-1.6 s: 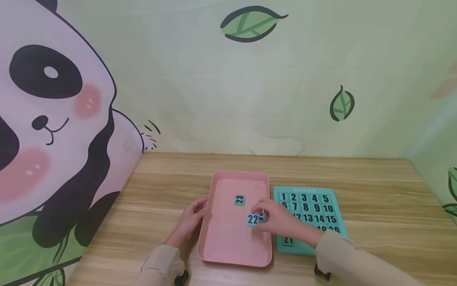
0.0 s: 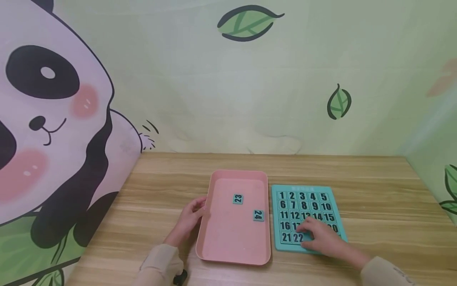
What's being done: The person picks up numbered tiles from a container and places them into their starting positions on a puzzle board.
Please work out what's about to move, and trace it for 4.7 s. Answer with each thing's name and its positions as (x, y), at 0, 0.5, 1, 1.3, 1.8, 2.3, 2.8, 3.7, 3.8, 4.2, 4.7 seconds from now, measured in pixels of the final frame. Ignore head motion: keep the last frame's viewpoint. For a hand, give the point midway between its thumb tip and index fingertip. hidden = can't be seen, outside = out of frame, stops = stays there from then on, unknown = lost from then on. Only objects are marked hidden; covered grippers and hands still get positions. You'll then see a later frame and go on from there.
teal number 23 tile: (238, 199) (238, 199) (238, 199) (238, 199) (237, 200) (236, 201) (238, 201) (277, 208) (285, 210) (306, 223) (313, 237)
right hand: (289, 231) (279, 218) (245, 197) (234, 194) (235, 192) (235, 196) (236, 196) (272, 204) (279, 205) (298, 217) (305, 229)

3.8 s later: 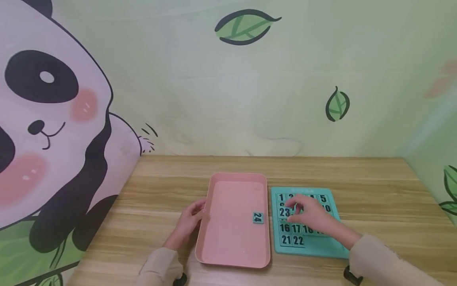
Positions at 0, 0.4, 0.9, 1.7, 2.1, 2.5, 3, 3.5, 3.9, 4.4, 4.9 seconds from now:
teal number 23 tile: (284, 212) (306, 226) (312, 240) stops
teal number 24 tile: (258, 218) (258, 218) (258, 218) (258, 218) (258, 218) (258, 218) (257, 218) (253, 218) (250, 219) (247, 222) (246, 221)
right hand: (278, 207) (298, 220) (304, 231) (297, 225) (277, 212) (252, 213) (250, 213) (247, 212) (243, 213) stops

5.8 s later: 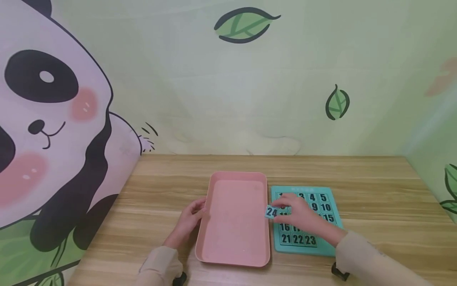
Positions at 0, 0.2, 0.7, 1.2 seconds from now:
teal number 24 tile: (271, 212) (287, 215) (317, 228) hidden
right hand: (265, 207) (278, 209) (307, 221) unknown

